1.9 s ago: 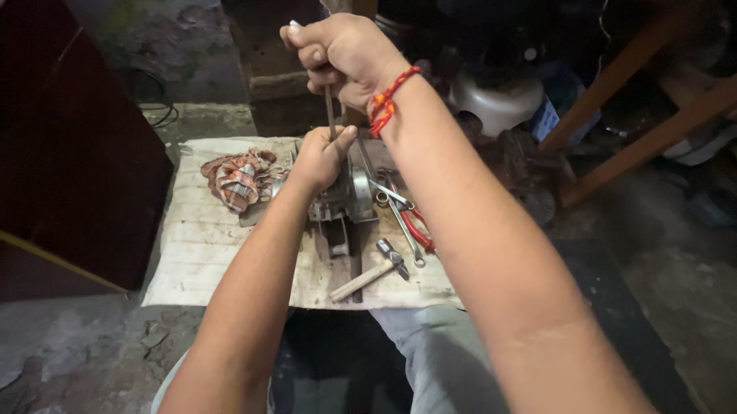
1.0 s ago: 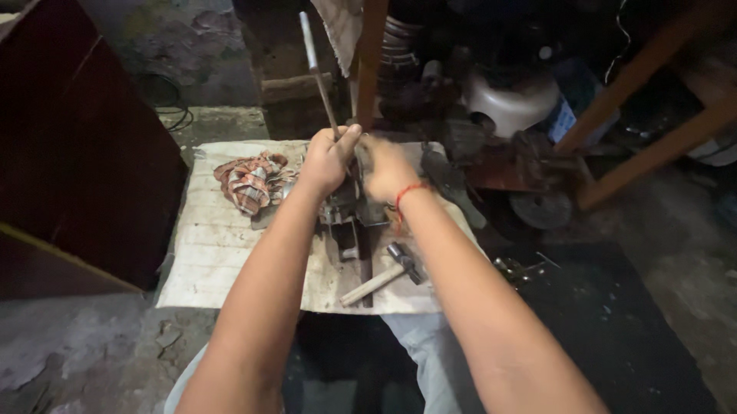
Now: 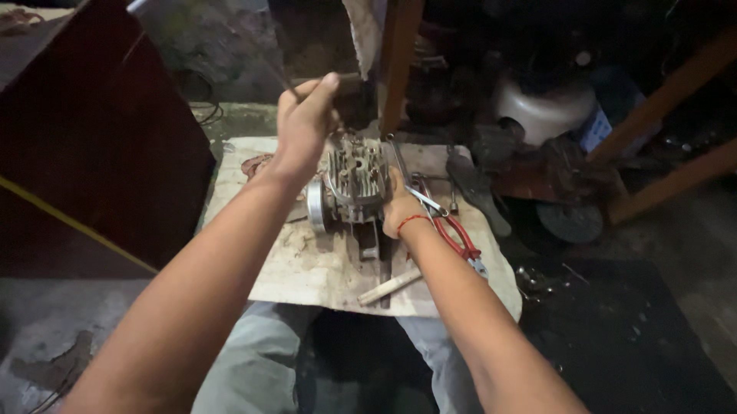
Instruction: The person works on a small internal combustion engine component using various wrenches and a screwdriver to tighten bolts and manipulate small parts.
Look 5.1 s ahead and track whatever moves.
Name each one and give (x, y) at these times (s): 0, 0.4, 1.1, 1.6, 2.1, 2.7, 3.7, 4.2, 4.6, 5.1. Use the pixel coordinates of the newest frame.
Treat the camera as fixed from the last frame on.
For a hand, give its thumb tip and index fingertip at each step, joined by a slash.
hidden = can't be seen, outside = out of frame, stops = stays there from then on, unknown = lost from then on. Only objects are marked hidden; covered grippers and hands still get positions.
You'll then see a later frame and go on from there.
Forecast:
T-handle socket wrench: (267, 63) (307, 108) (336, 100) (340, 76) (340, 77) (342, 79) (334, 87) (336, 91) (321, 90) (332, 94)
left hand: (331, 79)/(340, 102) (347, 110)/(344, 137) (371, 115)/(351, 138) (367, 42)/(360, 86) (355, 47)/(353, 86) (357, 60)/(356, 88) (357, 89)/(362, 76) (369, 109)/(372, 101) (360, 108)/(362, 101) (358, 84)/(345, 112)
right hand: (394, 218)/(395, 181) (392, 210)/(393, 165) (390, 208)/(391, 159) (389, 210)/(391, 165) (397, 204)/(393, 172) (365, 61)/(323, 45) (316, 33)/(317, 12) (318, 55)/(287, 42) (319, 13)/outside (312, 53)/(345, 36)

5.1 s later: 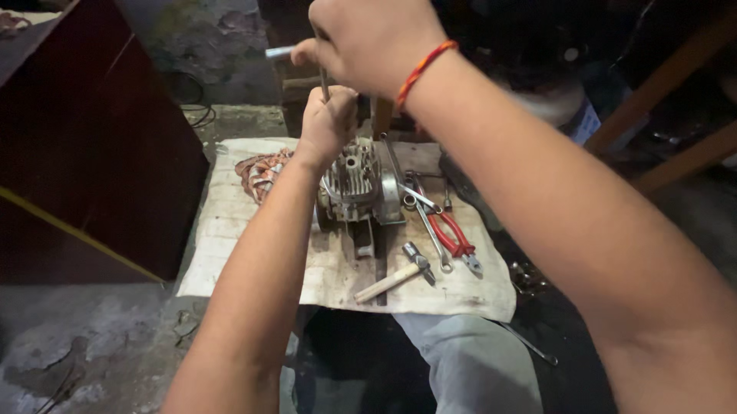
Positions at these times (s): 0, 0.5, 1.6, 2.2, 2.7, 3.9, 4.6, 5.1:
T-handle socket wrench: (326, 94) (328, 96) (331, 101) (329, 102) (330, 104) (292, 33) (289, 201) (273, 184)
left hand: (351, 85)/(340, 113) (352, 93)/(341, 121) (356, 105)/(342, 129) (355, 106)/(344, 133) (355, 107)/(343, 130) (307, 12)/(316, 45) (311, 162)/(298, 150) (377, 151)/(368, 141)
right hand: (306, 54)/(338, 38) (341, 63)/(324, 57) (311, 38)/(305, 31) (364, 66)/(325, 62) (302, 85)/(314, 52) (439, 259)/(432, 248) stops

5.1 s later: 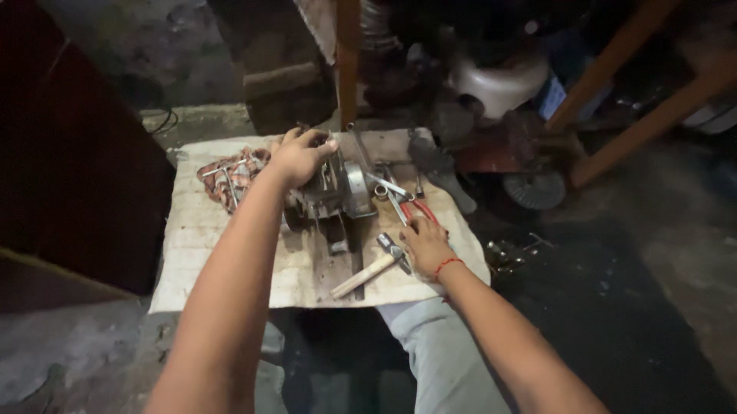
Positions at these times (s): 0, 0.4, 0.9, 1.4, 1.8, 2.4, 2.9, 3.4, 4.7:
long silver ring spanner: (386, 184) (386, 184) (386, 184) (382, 182) (383, 189) (406, 123) (359, 184) (299, 237) (268, 177)
left hand: (336, 144)/(327, 134) (329, 141)/(323, 130) (329, 148)/(326, 135) (326, 154)/(325, 139) (325, 155)/(324, 138) (327, 154)/(326, 139) (319, 140)/(311, 128) (288, 199)/(303, 210) (288, 168)/(290, 191)
right hand: (409, 250)/(402, 237) (405, 246)/(400, 232) (400, 222)/(400, 208) (401, 204)/(405, 184) (396, 209)/(403, 195) (400, 156)/(391, 167) (370, 188)/(349, 191) (301, 228)/(302, 228) (323, 161)/(331, 140)

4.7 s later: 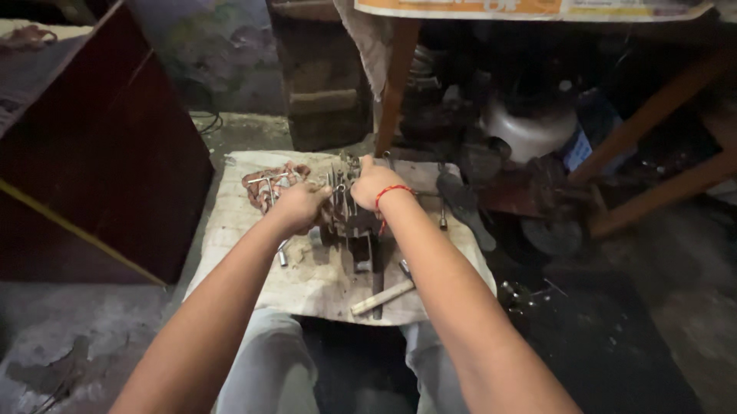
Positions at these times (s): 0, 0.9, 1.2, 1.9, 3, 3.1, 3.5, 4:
long silver ring spanner: (311, 195) (309, 207) (308, 204) (303, 202) (331, 161) (339, 163) (336, 144) (336, 145)
left hand: (330, 190)/(329, 211) (333, 199)/(326, 213) (334, 195)/(328, 207) (334, 192)/(324, 203) (327, 115)/(327, 96) (341, 117)/(345, 97) (340, 150)/(351, 135) (332, 155)/(343, 150)

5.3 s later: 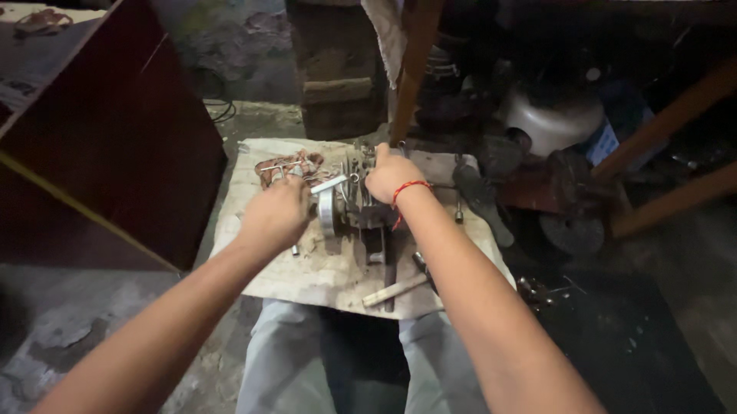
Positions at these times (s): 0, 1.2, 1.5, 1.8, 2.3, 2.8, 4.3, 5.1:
long silver ring spanner: (311, 191) (322, 210) (325, 197) (328, 195) (329, 203) (329, 210) (345, 140) (297, 191)
left hand: (306, 189)/(297, 196) (340, 192)/(336, 200) (351, 177)/(347, 189) (351, 173)/(344, 188) (351, 177)/(347, 187) (330, 230)/(329, 208) (356, 139)/(358, 133) (303, 177)/(303, 203)

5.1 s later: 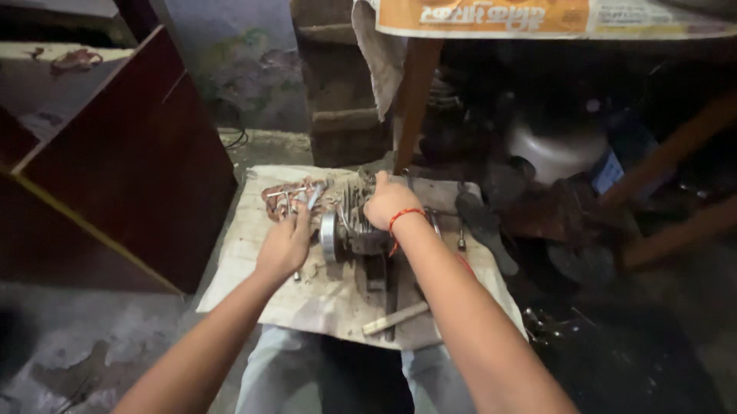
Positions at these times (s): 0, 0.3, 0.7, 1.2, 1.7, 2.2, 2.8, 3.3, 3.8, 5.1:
long silver ring spanner: (299, 221) (314, 250) (332, 250) (331, 245) (334, 246) (307, 222) (361, 164) (321, 175) (315, 232) (329, 236)
left hand: (305, 208)/(305, 232) (320, 248)/(318, 256) (345, 238)/(342, 258) (339, 243)/(334, 242) (341, 251)/(334, 243) (312, 225)/(315, 221) (367, 159)/(361, 146) (322, 180)/(315, 175) (320, 230)/(314, 238) (343, 233)/(332, 248)

